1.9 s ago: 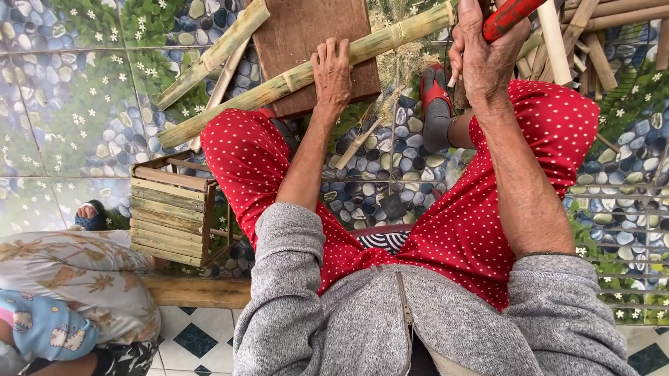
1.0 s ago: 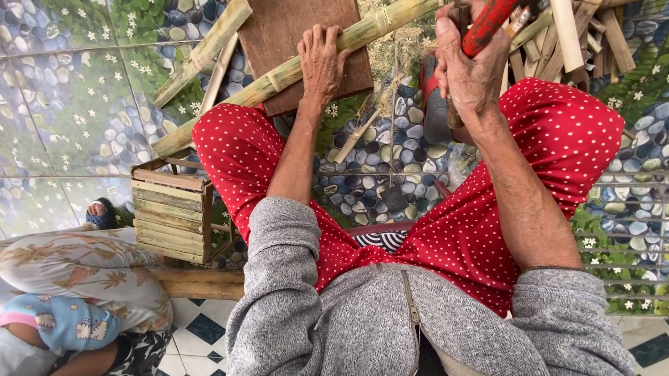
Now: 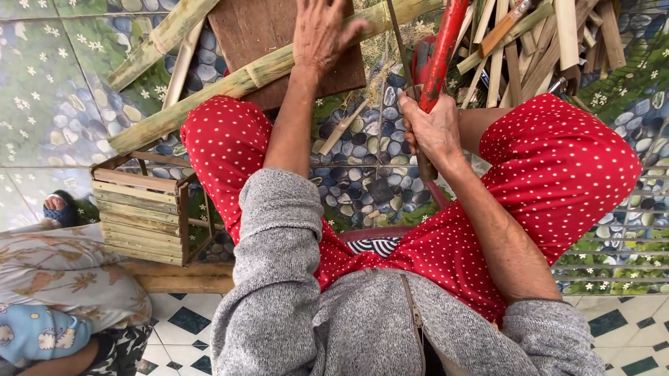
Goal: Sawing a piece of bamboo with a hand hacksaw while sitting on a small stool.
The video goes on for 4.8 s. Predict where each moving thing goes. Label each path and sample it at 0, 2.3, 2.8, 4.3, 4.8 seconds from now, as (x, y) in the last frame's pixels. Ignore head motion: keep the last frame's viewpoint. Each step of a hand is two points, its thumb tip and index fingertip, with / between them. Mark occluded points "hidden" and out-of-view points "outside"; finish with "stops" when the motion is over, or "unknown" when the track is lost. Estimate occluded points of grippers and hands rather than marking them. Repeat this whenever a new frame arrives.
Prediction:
red-framed hacksaw: (439, 57) (439, 58) (452, 34) (434, 56) (428, 43)
left hand: (371, 24)/outside (380, 32)/outside (381, 35)/outside unknown
right hand: (402, 95)/(405, 117) (393, 126)/(393, 131) (411, 112)/(403, 109) (396, 93)/(405, 68) (394, 94)/(406, 65)

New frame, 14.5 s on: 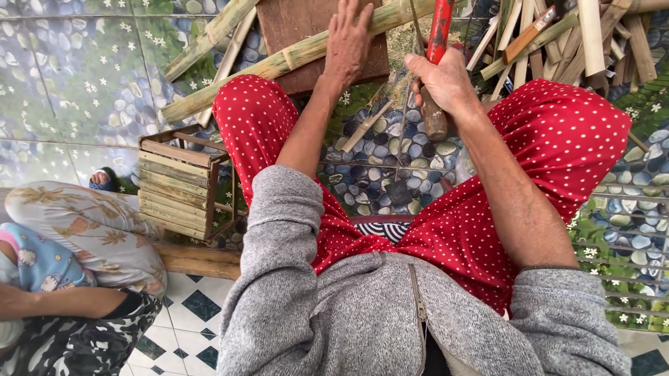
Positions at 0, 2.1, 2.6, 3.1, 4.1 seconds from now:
red-framed hacksaw: (438, 31) outside (457, 15) (443, 16) (450, 19)
long green split bamboo piece: (309, 50) (308, 44) (308, 44) (310, 37) (312, 22)
right hand: (408, 59)/(423, 41) (415, 60)/(426, 47) (417, 61)/(428, 47) (412, 46)/(426, 28) (423, 54)/(433, 22)

